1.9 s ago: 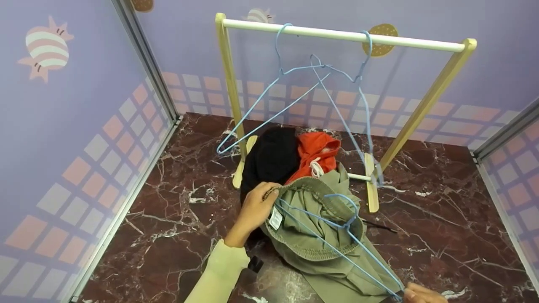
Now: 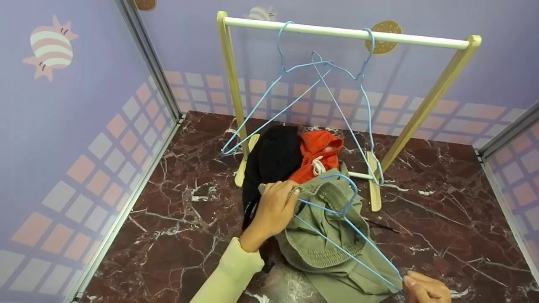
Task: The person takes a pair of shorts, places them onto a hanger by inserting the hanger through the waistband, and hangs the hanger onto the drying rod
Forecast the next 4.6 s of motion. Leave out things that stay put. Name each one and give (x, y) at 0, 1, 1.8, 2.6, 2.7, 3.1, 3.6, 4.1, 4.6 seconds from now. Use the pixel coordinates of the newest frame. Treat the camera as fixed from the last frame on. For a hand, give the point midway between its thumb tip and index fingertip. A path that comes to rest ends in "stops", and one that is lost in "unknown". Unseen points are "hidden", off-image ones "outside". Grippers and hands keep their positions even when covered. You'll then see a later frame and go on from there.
blue wire hanger: (337, 229) (331, 226) (327, 227) (320, 226) (319, 226) (318, 224) (316, 222) stops
left hand: (297, 188) (315, 197) (327, 211) (312, 210) (309, 209) (305, 206) (303, 205) (301, 206) (298, 205)
right hand: (406, 285) (402, 284) (401, 281) (402, 269) (399, 267) (376, 256) (368, 234) (362, 234) (361, 236)

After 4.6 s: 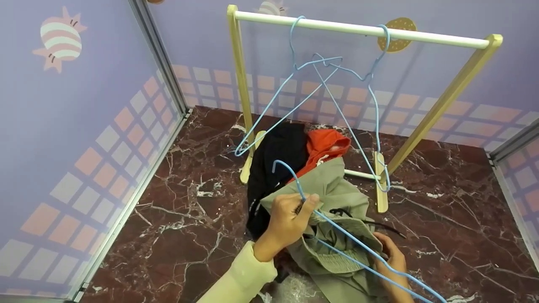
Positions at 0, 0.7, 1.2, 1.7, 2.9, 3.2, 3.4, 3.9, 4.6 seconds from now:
olive green shorts: (333, 231) (334, 233) (337, 236) (344, 238) (349, 239) (350, 239) (351, 239) (349, 237) (344, 235)
blue wire hanger: (319, 223) (310, 218) (303, 213) (301, 212) (309, 210) (312, 210) (314, 211) (315, 211) (319, 211)
left hand: (305, 204) (295, 199) (290, 195) (288, 193) (299, 195) (304, 196) (305, 197) (306, 197) (312, 199)
right hand: (367, 237) (382, 242) (399, 243) (418, 243) (434, 239) (435, 239) (434, 236) (429, 229) (412, 219)

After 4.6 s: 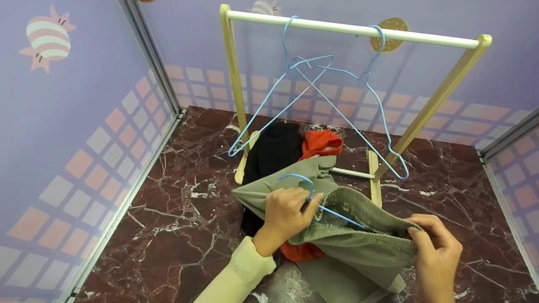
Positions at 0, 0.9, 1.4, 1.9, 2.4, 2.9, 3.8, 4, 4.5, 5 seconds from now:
olive green shorts: (339, 234) (332, 235) (329, 235) (327, 236) (327, 236) (327, 236) (334, 237) (334, 238) (338, 237) (346, 239)
blue wire hanger: (313, 211) (316, 214) (315, 214) (312, 212) (315, 213) (318, 215) (333, 210) (335, 209) (339, 209) (335, 206)
left hand: (306, 199) (309, 202) (307, 201) (304, 199) (307, 201) (309, 204) (293, 199) (291, 199) (286, 199) (281, 199)
right hand: (405, 217) (375, 210) (360, 214) (357, 225) (357, 223) (360, 225) (382, 224) (384, 225) (389, 224) (403, 224)

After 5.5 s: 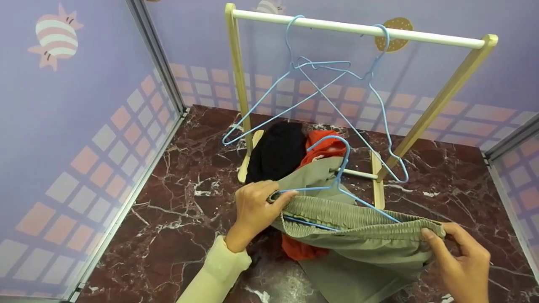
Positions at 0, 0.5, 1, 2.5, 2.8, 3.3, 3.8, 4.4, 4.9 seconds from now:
olive green shorts: (354, 237) (354, 240) (351, 242) (354, 244) (356, 244) (361, 241) (364, 239) (370, 235) (374, 224)
blue wire hanger: (335, 202) (339, 205) (344, 211) (369, 220) (385, 217) (400, 216) (408, 215) (425, 209) (437, 200)
left hand: (281, 195) (285, 195) (289, 197) (313, 189) (312, 186) (314, 193) (300, 192) (294, 200) (292, 193)
right hand: (424, 228) (422, 229) (398, 238) (410, 262) (424, 265) (429, 266) (433, 268) (444, 265) (455, 263)

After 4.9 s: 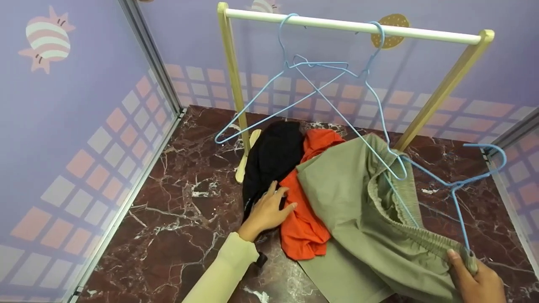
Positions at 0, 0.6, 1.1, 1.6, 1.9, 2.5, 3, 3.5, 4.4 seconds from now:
olive green shorts: (372, 223) (376, 214) (379, 207) (382, 202) (387, 193) (388, 185) (384, 182) (384, 179) (380, 179)
blue wire hanger: (435, 198) (437, 179) (433, 165) (437, 153) (442, 145) (437, 128) (430, 116) (428, 107) (418, 101)
left hand: (289, 193) (290, 186) (293, 193) (292, 199) (290, 202) stops
right hand: (454, 260) (450, 243) (443, 230) (443, 218) (446, 210) (440, 194) (437, 180) (438, 173) (433, 162)

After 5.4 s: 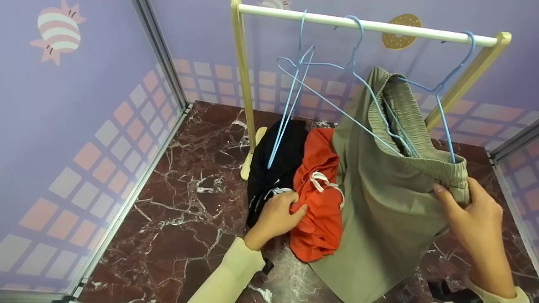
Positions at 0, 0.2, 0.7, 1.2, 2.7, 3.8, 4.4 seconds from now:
left hand: (295, 205) (295, 205) (298, 205) (307, 207) (338, 219) (331, 206) (319, 201)
right hand: (439, 181) (445, 182) (473, 196) (391, 209) (332, 209) (338, 214) (339, 217)

